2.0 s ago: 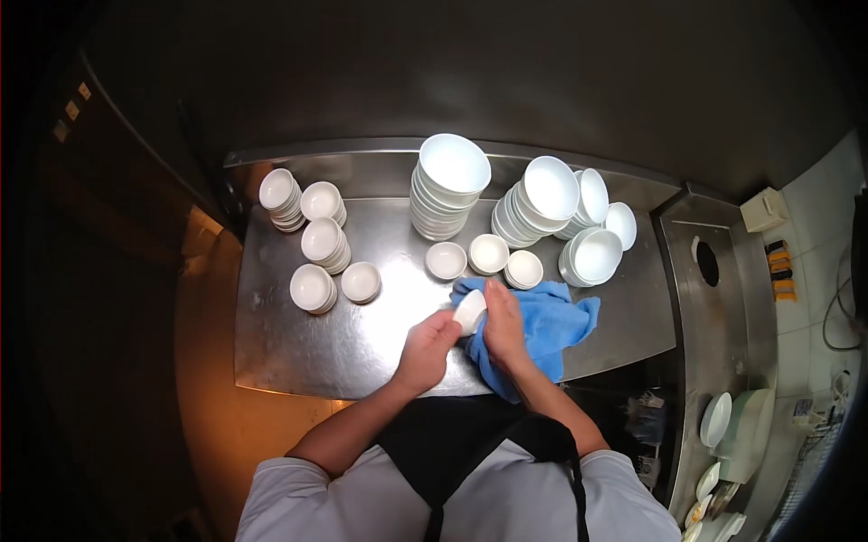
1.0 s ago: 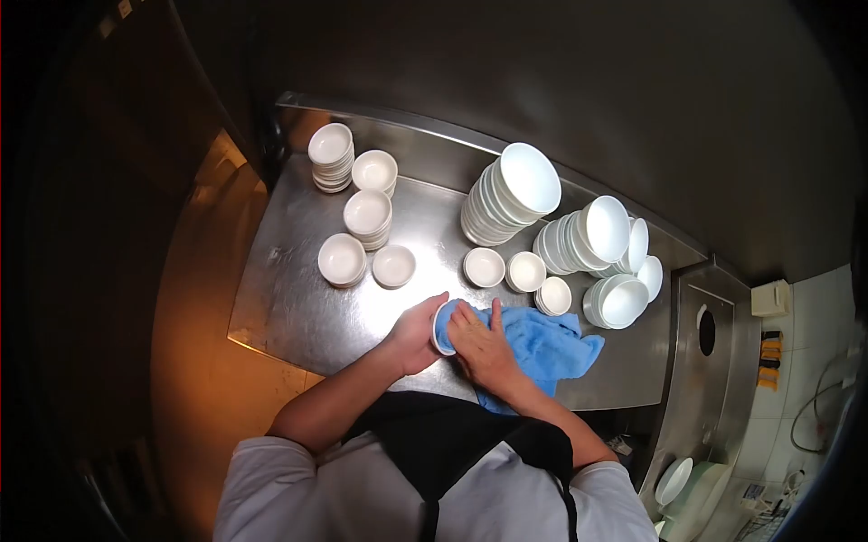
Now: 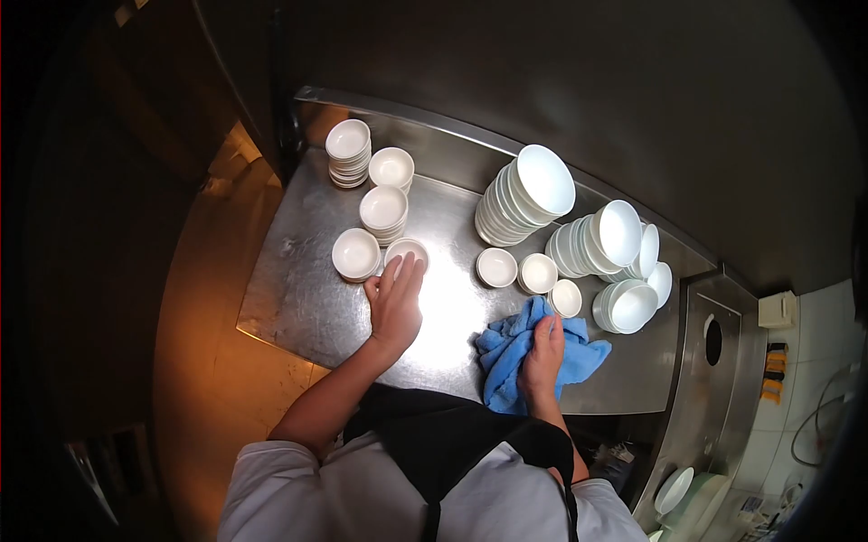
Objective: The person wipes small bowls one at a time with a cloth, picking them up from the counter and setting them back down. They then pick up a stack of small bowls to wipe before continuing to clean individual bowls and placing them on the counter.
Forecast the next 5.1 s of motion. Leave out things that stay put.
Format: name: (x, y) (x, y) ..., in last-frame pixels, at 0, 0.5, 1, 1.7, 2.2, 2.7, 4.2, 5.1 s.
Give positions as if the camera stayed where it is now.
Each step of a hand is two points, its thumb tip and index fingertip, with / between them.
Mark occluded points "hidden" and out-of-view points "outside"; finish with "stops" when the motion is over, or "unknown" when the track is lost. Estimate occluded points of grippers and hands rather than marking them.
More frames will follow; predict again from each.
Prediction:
blue cloth: (529, 356) (531, 356) (558, 352) (551, 353) (546, 353) (529, 353) (559, 357) (554, 353)
small white bowl: (496, 267) (497, 266) (507, 304) (488, 303) (474, 305) (494, 320) (416, 260) (416, 260)
small white bowl: hidden hidden (499, 268) (499, 268) (499, 268) (499, 268) (500, 302) (471, 315)
left hand: (413, 286)/(418, 262) (495, 291)/(503, 277) (500, 318)/(500, 320) (480, 290)/(489, 269) (463, 272)/(495, 293) (478, 327)/(483, 319) (497, 306)/(503, 302) (463, 280)/(490, 292)
right hand: (546, 316)/(536, 306) (535, 323)/(539, 313) (528, 295)/(525, 275) (485, 325)/(482, 308) (476, 339)/(472, 318) (562, 297)/(553, 295) (518, 307)/(509, 296) (485, 337)/(481, 324)

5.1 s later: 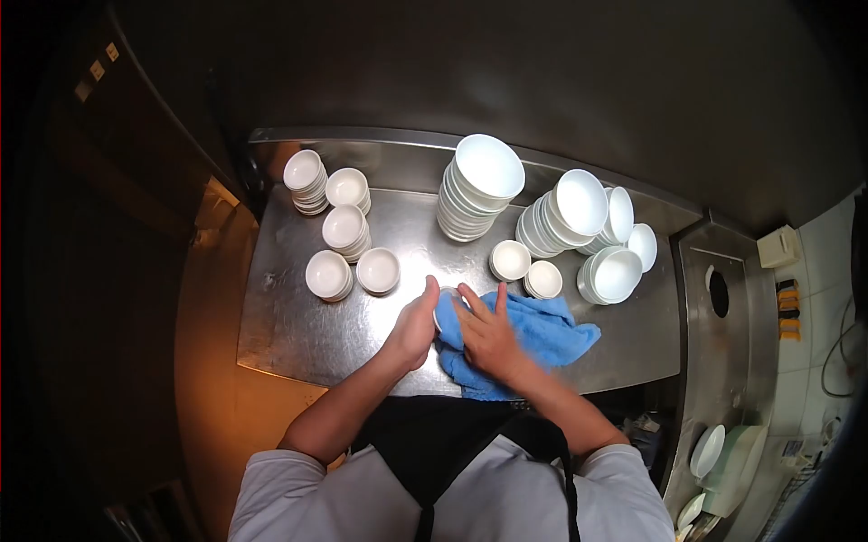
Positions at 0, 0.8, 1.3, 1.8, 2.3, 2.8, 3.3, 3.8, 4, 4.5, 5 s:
blue cloth: (534, 336) (507, 339) (532, 342) (544, 342) (575, 334) (571, 336) (573, 333) (539, 338) (541, 343) (550, 344) (557, 334)
small white bowl: (443, 313) (384, 266) (380, 267) (380, 267) (380, 267) (380, 267) (380, 267) hidden hidden hidden hidden
small white bowl: (510, 259) (510, 259) (510, 259) (493, 267) (513, 305) (488, 322) (469, 327) (398, 269) (374, 268) stops
small white bowl: hidden hidden hidden hidden (499, 272) (499, 272) (499, 272) (499, 272) (499, 272) (489, 267) (476, 269)
left hand: (427, 280)/(458, 287) (386, 296)/(391, 281) (489, 298)/(495, 278) (508, 283)/(503, 271) (534, 324)/(536, 319) (485, 305)/(482, 287) (469, 295)/(500, 296) (439, 304)/(432, 291) (397, 287)/(392, 274) (498, 291)/(496, 275) (474, 281)/(478, 277)
right hand: (461, 331)/(454, 320) (531, 287)/(514, 298) (554, 314)/(536, 316) (562, 304)/(551, 298) (534, 301)/(514, 299) (512, 318)/(500, 307) (508, 347)/(503, 340) (551, 282)/(538, 283) (549, 290)/(532, 291) (569, 309)/(553, 309) (514, 298)/(506, 295)

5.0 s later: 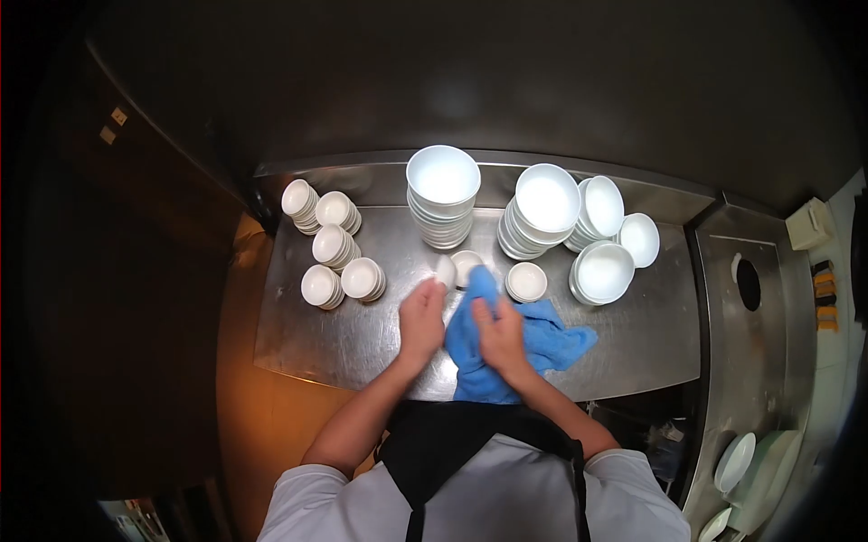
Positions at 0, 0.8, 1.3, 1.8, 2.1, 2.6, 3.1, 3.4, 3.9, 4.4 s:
blue cloth: (526, 339) (504, 339) (502, 340) (494, 341) (500, 339) (477, 345) (495, 346) (490, 351) (485, 351) (509, 346)
small white bowl: (445, 275) (422, 296) (410, 304) (421, 306) (436, 302) (357, 273) stops
small white bowl: (467, 267) (467, 267) (467, 267) (467, 267) (467, 267) (467, 267) (465, 265) (445, 266) (437, 264) (456, 297)
left hand: (439, 287)/(448, 283) (398, 290)/(417, 277) (387, 281)/(420, 283) (426, 315)/(432, 306) (430, 325)/(431, 316) (362, 298)/(364, 281) (472, 284)/(472, 268) (454, 286)/(456, 273) (441, 284)/(445, 270) (452, 317)/(463, 307)
right hand: (475, 302)/(473, 300) (441, 292)/(431, 289) (424, 323)/(422, 312) (430, 305)/(430, 296) (438, 290)/(423, 303) (495, 289)/(480, 292) (526, 320)/(528, 300) (503, 323)/(508, 313) (495, 305)/(501, 297) (461, 281)/(456, 259)

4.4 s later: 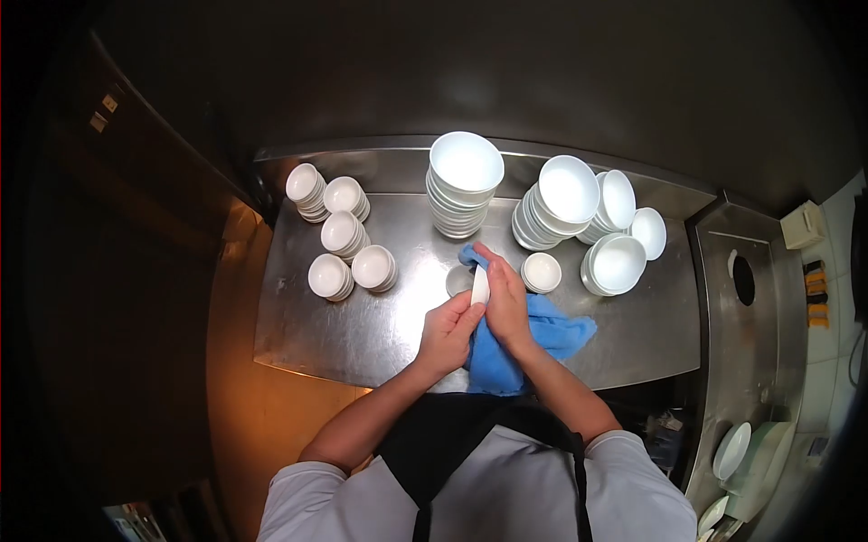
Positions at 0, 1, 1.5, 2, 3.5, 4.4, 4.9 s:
blue cloth: (534, 336) (529, 335) (531, 332) (503, 329) (515, 337) (503, 332) (525, 330)
small white bowl: (479, 287) (444, 300) (437, 309) (462, 290) (371, 265) stops
small white bowl: (461, 280) (461, 280) (461, 280) (461, 280) (463, 281) (463, 291) (440, 313)
left hand: (477, 308)/(487, 298) (427, 271)/(465, 274) (431, 275)/(468, 283) (452, 301)/(467, 296) (460, 298)/(460, 281) (446, 299)/(462, 279) (419, 282)/(458, 288)
right hand: (487, 271)/(480, 248) (461, 322)/(450, 302) (451, 334)/(447, 317) (510, 275)/(504, 269) (557, 286)/(557, 279) (492, 267)/(468, 270) (456, 342)/(439, 320)

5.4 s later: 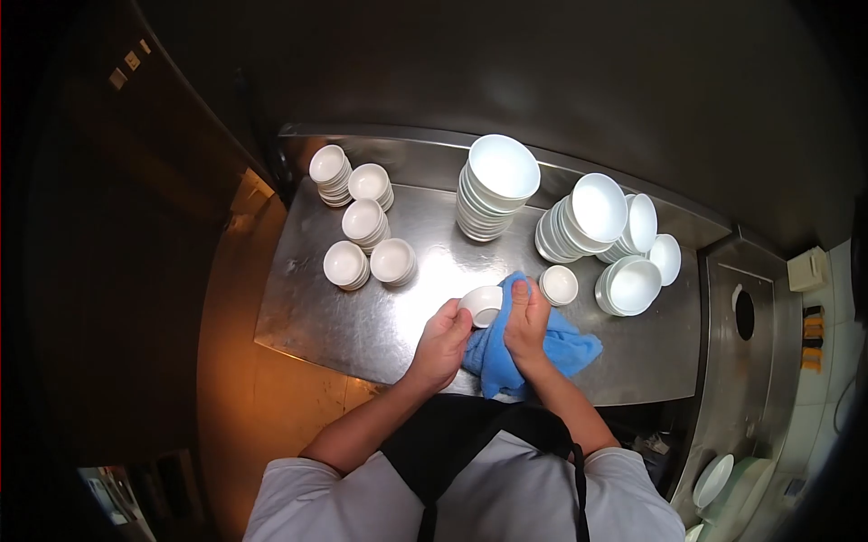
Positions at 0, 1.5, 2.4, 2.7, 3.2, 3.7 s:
blue cloth: (537, 344) (585, 353) (571, 333) (565, 335) (552, 334) (545, 331)
small white bowl: (481, 306) (393, 259) stops
stack of small white bowls: (557, 286) (511, 287) (485, 282) stops
small white bowl: hidden hidden (500, 297) (501, 289) (483, 289) (461, 312)
left hand: (467, 308)/(484, 299) (507, 314)/(511, 299) (502, 309)/(506, 309) (493, 306)/(496, 303) (470, 283)/(489, 273) (453, 282)/(484, 288)
right hand: (517, 280)/(508, 294) (636, 323)/(618, 329) (510, 311)/(515, 281) (514, 295)/(511, 270) (488, 311)/(494, 283) (475, 349)/(461, 314)

